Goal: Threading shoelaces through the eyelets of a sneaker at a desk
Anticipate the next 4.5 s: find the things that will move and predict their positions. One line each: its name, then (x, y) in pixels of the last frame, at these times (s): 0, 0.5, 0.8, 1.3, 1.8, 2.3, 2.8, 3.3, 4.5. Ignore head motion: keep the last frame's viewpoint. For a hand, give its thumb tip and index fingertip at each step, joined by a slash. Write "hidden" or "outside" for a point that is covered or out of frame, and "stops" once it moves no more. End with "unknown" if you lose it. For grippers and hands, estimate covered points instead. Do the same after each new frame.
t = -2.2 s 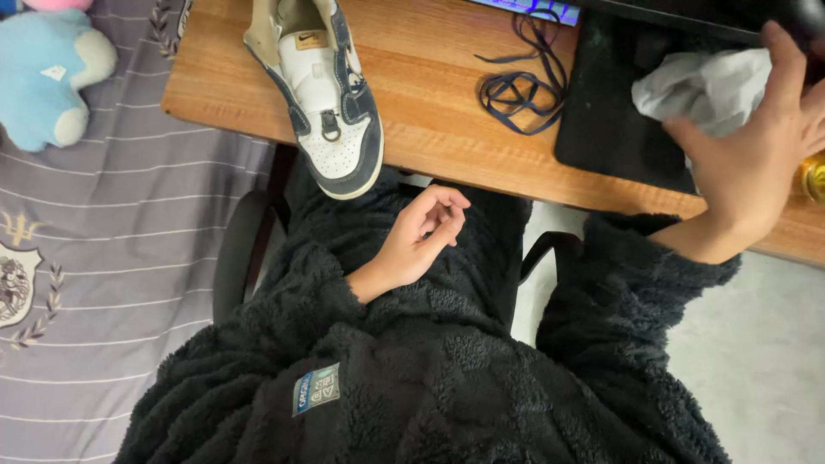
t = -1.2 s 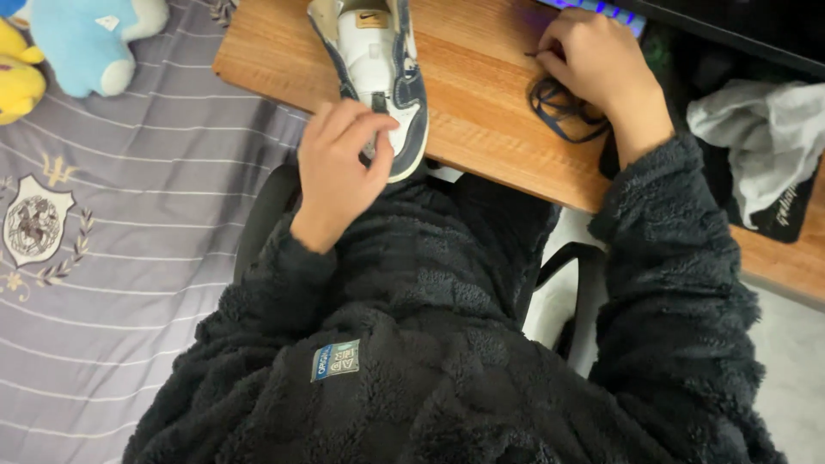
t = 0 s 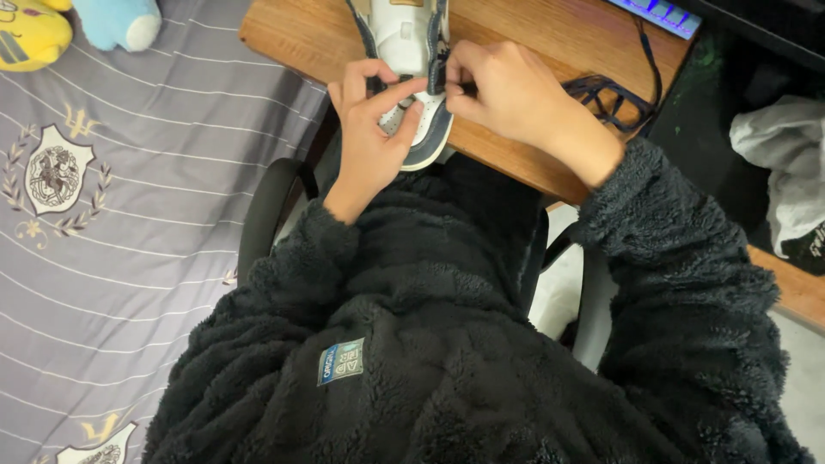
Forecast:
white and navy sneaker: (407, 62) (403, 52) (407, 52) (421, 59) (422, 64) (423, 61) (423, 59) (427, 56) (435, 82)
navy shoelace: (608, 98) (614, 95) (622, 93) (623, 74) (617, 73) (615, 82) (623, 84) (603, 100) (552, 89)
left hand: (420, 101)/(428, 82) (421, 98)/(430, 81) (432, 93)/(434, 80) (458, 97)/(461, 84) (461, 86)/(462, 89) (452, 91)/(451, 93) (449, 83)/(443, 82) (431, 87)/(426, 63) (481, 119)/(475, 108)
right hand: (456, 89)/(457, 85) (456, 90)/(457, 86) (449, 85)/(458, 93) (475, 77)/(472, 75) (474, 82)/(478, 78) (457, 86)/(451, 71) (484, 83)/(470, 65) (598, 57)/(617, 78) (552, 66)/(558, 56)

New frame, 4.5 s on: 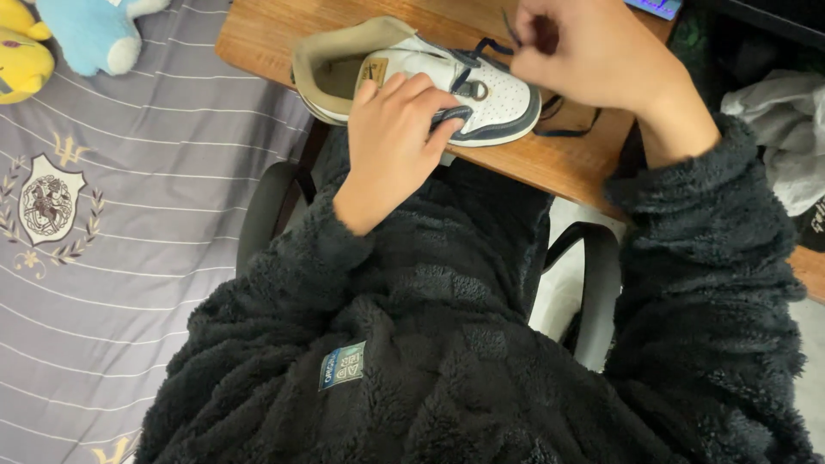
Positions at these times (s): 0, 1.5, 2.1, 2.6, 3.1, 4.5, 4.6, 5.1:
navy shoelace: (528, 84) (502, 50) (500, 47) (486, 45) (492, 61) (542, 143) (543, 145) (533, 133)
left hand: (461, 119)/(454, 109) (455, 113)/(455, 109) (461, 121)/(453, 109) (462, 119)/(448, 118) (474, 125)/(443, 129) (448, 87)/(431, 102) (450, 87)/(433, 98) (449, 90)/(439, 96)
right hand: (528, 60)/(533, 51) (479, 117)/(497, 124) (476, 126)/(496, 127) (469, 117)/(479, 107) (472, 95)/(446, 109) (460, 75)/(465, 76) (460, 77)/(469, 78) (473, 56)/(460, 61)

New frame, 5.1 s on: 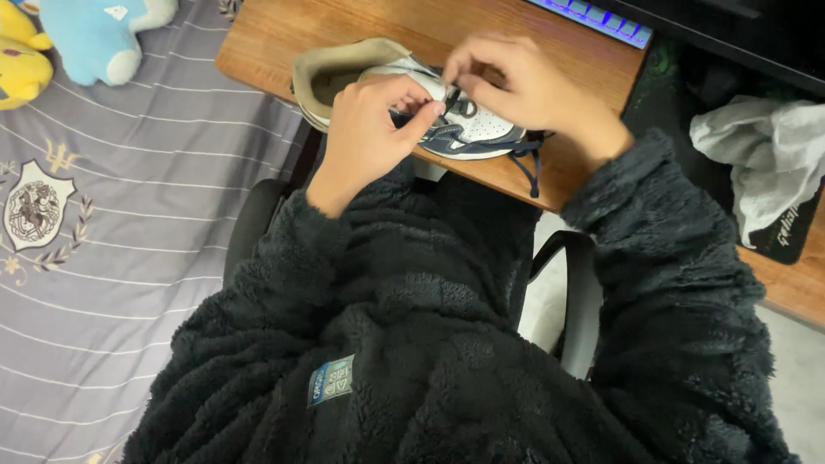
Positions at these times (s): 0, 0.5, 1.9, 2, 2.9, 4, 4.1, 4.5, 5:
navy shoelace: (516, 148) (520, 154) (458, 106) (457, 106) (449, 100) (474, 165) (474, 164) (462, 159) (457, 152)
left hand: (438, 107)/(428, 112) (443, 101)/(433, 102) (418, 59)/(414, 62) (418, 58)/(414, 64) (410, 55)/(415, 52) (429, 66)/(434, 54) (449, 88)/(448, 65) (426, 63)/(436, 67) (418, 54)/(432, 58)
right hand: (460, 76)/(449, 81) (437, 95)/(441, 92) (433, 107)/(432, 73) (433, 103)/(435, 74) (432, 104)/(436, 71) (433, 88)/(436, 89) (442, 83)/(443, 84) (433, 95)/(439, 67) (440, 90)/(447, 41)

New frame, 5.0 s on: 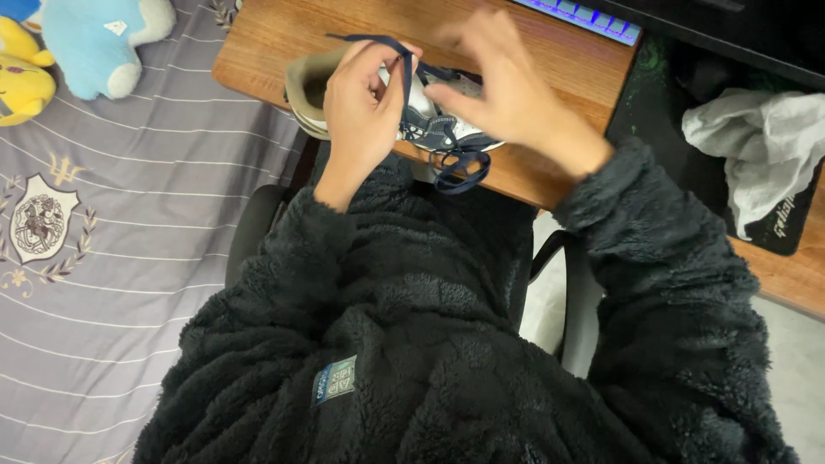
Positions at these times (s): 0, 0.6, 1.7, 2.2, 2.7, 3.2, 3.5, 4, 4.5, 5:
navy shoelace: (449, 152) (431, 110) (435, 107) (414, 86) (417, 85) (413, 73) (428, 75) (439, 86) (437, 89) (407, 82)
left hand: (407, 57)/(421, 60) (387, 68)/(405, 69) (396, 63)/(401, 76) (414, 64)/(405, 82) (424, 71)/(427, 73) (402, 48)/(408, 45) (436, 91)/(434, 71) (430, 119)/(423, 109) (431, 111)/(419, 115) (419, 63)/(421, 64)
right hand: (429, 91)/(436, 43) (535, 25)/(529, 36) (441, 88)/(454, 56) (422, 97)/(427, 88) (426, 89)/(432, 92) (428, 94)/(439, 91) (436, 89)/(440, 89) (445, 87)/(438, 82) (443, 83)/(437, 80) (424, 100)/(433, 80)

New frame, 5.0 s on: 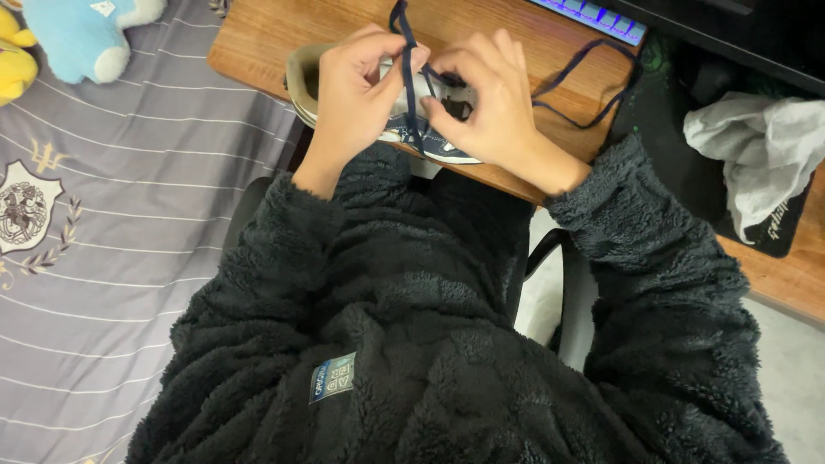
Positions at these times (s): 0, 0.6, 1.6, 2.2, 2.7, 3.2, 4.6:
navy shoelace: (412, 75) (420, 75) (424, 79) (409, 72) (417, 78) (422, 65) (402, 62)
left hand: (425, 56)/(427, 57) (440, 79)/(440, 66) (431, 80)/(439, 68) (401, 49)/(413, 51) (428, 66)/(434, 64) (432, 75)/(430, 52) (403, 45)/(413, 42)
right hand: (429, 94)/(439, 74) (431, 84)/(437, 82) (428, 89)/(432, 86) (431, 91)/(438, 93) (431, 95)/(437, 82) (440, 82)/(442, 84) (425, 100)/(432, 70)

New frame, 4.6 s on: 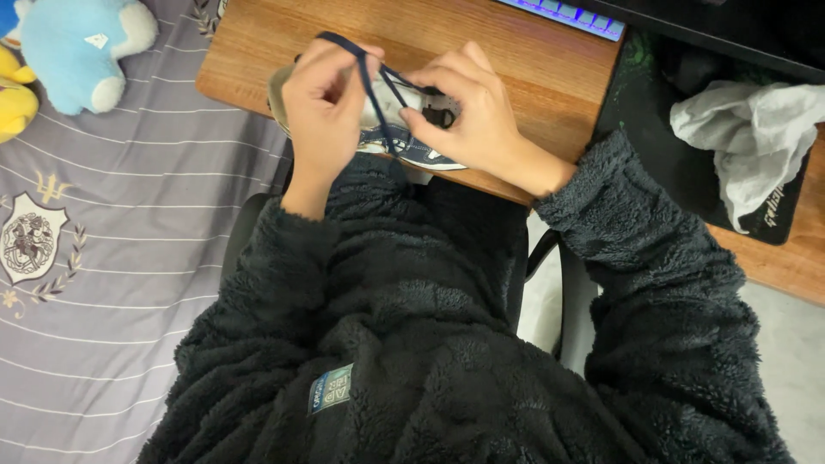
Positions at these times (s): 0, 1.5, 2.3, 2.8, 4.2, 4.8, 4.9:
navy shoelace: (374, 75) (397, 75) (388, 76) (387, 80) (375, 87) (378, 92) (380, 92)
left hand: (372, 59)/(383, 55) (405, 79)/(405, 84) (393, 73)/(389, 78) (386, 70)/(384, 77) (373, 66)/(368, 80) (365, 93)/(357, 95) (366, 92)/(358, 94)
right hand: (401, 110)/(405, 80) (407, 87)/(412, 92) (409, 90)/(410, 93) (433, 85)/(403, 68) (447, 103)/(414, 91) (428, 110)/(441, 115) (426, 114)/(430, 115)

